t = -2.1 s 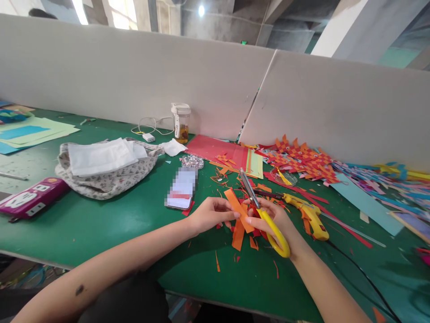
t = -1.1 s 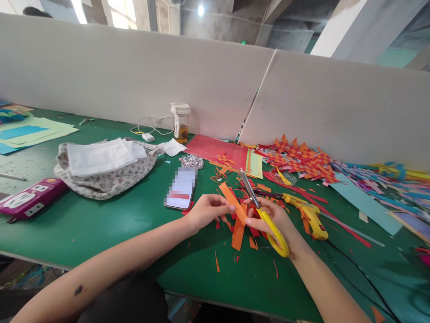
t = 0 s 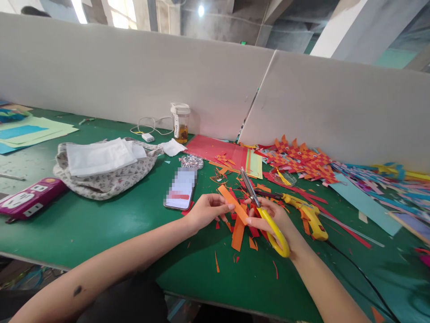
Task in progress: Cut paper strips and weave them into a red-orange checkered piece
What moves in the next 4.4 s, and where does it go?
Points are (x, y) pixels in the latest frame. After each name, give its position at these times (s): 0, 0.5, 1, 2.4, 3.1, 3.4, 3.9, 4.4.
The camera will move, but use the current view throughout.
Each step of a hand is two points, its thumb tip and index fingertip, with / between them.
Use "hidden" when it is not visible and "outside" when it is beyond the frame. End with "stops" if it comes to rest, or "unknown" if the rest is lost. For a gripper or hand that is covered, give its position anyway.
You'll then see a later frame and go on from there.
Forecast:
orange paper strip: (234, 204) (227, 195) (228, 194) (228, 196) (229, 198) stops
left hand: (237, 205)/(229, 208) (230, 194)/(222, 198) (230, 195)/(223, 198) (230, 195)/(224, 199) (231, 197)/(225, 201) (233, 199)/(226, 203) (233, 200)/(227, 204) (235, 204)/(229, 208)
right hand: (245, 217)/(246, 204) (246, 218)/(248, 195) (247, 219)/(245, 201) stops

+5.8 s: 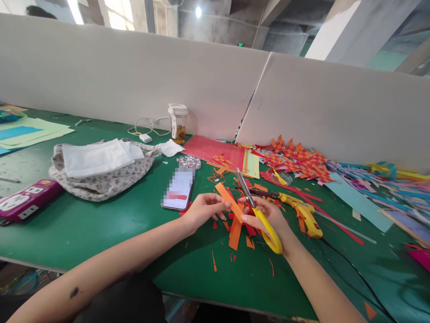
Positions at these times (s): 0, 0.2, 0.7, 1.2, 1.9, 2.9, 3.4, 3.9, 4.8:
orange paper strip: (230, 202) (231, 202) (224, 198) (220, 193) stops

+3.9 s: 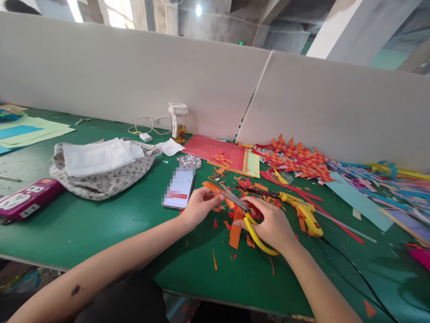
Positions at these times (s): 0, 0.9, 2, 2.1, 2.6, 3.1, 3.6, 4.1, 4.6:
yellow-and-red-handled scissors: (251, 214) (251, 212) (250, 212) (250, 212) (257, 205) (242, 217) (242, 222) stops
orange paper strip: (219, 194) (220, 193) (221, 198) (221, 197) (225, 198) (220, 192) (225, 198) (227, 199) (228, 200)
left hand: (228, 196)/(223, 199) (229, 196)/(223, 200) (232, 203)/(229, 206) (232, 203)/(229, 207) (232, 203)/(225, 207) (223, 194)/(219, 201) (227, 193)/(222, 208) (221, 187)/(220, 205) (220, 186)/(219, 204)
right hand: (241, 217)/(242, 202) (241, 217)/(244, 202) (242, 216)/(244, 199) (243, 216)/(244, 199) (249, 206)/(252, 191) (247, 207)/(246, 196) (239, 211)/(238, 218) stops

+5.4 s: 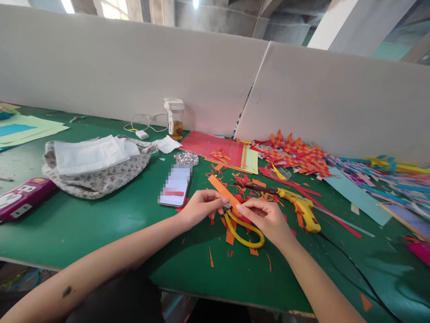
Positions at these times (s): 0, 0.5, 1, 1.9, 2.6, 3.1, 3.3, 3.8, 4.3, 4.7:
yellow-and-red-handled scissors: (239, 219) (239, 219) (239, 219) (239, 215) (286, 181) (261, 172) (242, 162) (228, 166) stops
orange paper strip: (225, 193) (223, 196) (224, 196) (210, 214) (209, 213) (214, 215) (216, 216) (221, 192) (225, 171) (226, 171)
orange paper strip: (231, 227) (231, 227) (231, 227) (231, 227) (231, 227) (231, 227) (231, 227) (231, 227) (238, 220) (248, 177)
red paper strip: hidden hidden hidden (246, 218) (246, 218) (246, 218) (246, 218) (246, 218) (234, 208) (243, 188)
red paper strip: hidden hidden hidden (230, 199) (230, 199) (230, 199) (230, 199) (230, 199) (229, 197) (240, 174)
left hand: (229, 200)/(227, 206) (225, 194)/(222, 201) (210, 180)/(206, 194) (208, 183)/(206, 190) (209, 183)/(204, 192) (215, 184)/(209, 193) (218, 185)/(211, 195) (217, 184)/(215, 192) (215, 185)/(213, 184) (216, 184)/(212, 176)
right hand: (239, 208)/(238, 215) (236, 211)/(237, 218) (238, 210)/(238, 217) (244, 205)/(248, 202) (284, 182)/(269, 182) (255, 186)/(263, 173) (245, 173)/(245, 156) (238, 169)/(241, 167) (235, 218)/(233, 202) (242, 178)/(246, 176)

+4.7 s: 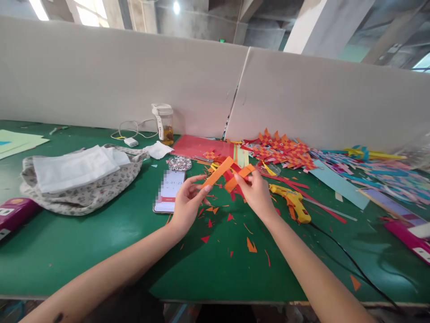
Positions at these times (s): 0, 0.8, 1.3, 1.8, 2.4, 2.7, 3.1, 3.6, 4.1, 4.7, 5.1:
orange paper strip: (218, 172) (209, 170) (186, 164) (186, 167) (181, 163) (180, 163) (192, 165) (222, 186) (222, 186) (215, 174) (213, 175)
orange paper strip: (239, 178) (233, 208) (236, 199) (236, 202) (226, 206) stops
red paper strip: (236, 188) (219, 204) (217, 186) (219, 190) (228, 188) (226, 186) (229, 176) (243, 172) (239, 173) (222, 187) (228, 195)
red paper strip: (232, 175) (224, 189) (226, 195) (227, 195) (240, 200) (239, 197) (237, 194) (241, 182) (239, 182) (234, 194) (234, 199)
left hand: (210, 187)/(205, 179) (206, 182)/(198, 186) (200, 180)/(201, 178) (210, 187)/(202, 176) (210, 188)/(201, 170) (207, 185)/(200, 170) (204, 181)/(208, 181) (217, 197)/(215, 208) (217, 197)/(216, 208) (219, 198)/(212, 189) (213, 188)/(208, 184)
right hand: (234, 178)/(238, 176) (226, 201)/(221, 190) (230, 189)/(231, 177) (229, 191)/(229, 176) (233, 189)/(240, 168) (236, 197)/(228, 179) (238, 178)/(239, 179) (252, 171)/(253, 174) (247, 173)/(248, 175) (232, 183)/(231, 185) (228, 188)/(230, 191)

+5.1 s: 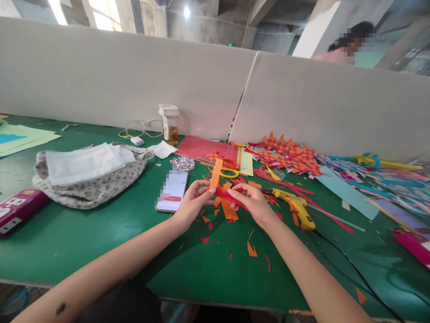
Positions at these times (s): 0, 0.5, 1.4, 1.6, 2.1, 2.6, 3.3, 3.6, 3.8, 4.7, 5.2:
orange paper strip: (216, 176) (212, 176) (218, 180) (221, 183) (223, 183) (226, 189) (233, 199) (232, 198) (233, 197) (229, 190) (226, 189)
red paper strip: (230, 196) (241, 185) (250, 177) (249, 181) (257, 191) (246, 183) (249, 192) (252, 185) (249, 187) (241, 191) (233, 195)
red paper strip: (236, 201) (227, 198) (220, 213) stops
left hand: (215, 189)/(211, 185) (212, 187)/(206, 180) (215, 190)/(212, 189) (217, 192)/(213, 191) (219, 193)/(214, 192) (220, 197)/(216, 195) (223, 204)/(220, 201) (223, 203)/(220, 201) (223, 204)/(220, 201) (222, 199)/(217, 196) (220, 197)/(215, 193)
right hand: (230, 190)/(232, 193) (239, 185)/(242, 192) (250, 176)/(251, 182) (249, 177)/(252, 188) (259, 184)/(267, 198) (253, 175)/(247, 177) (242, 181)/(245, 182) (255, 175)/(250, 183) (253, 177)/(247, 184) (240, 182)/(246, 195) (225, 197)/(231, 185)

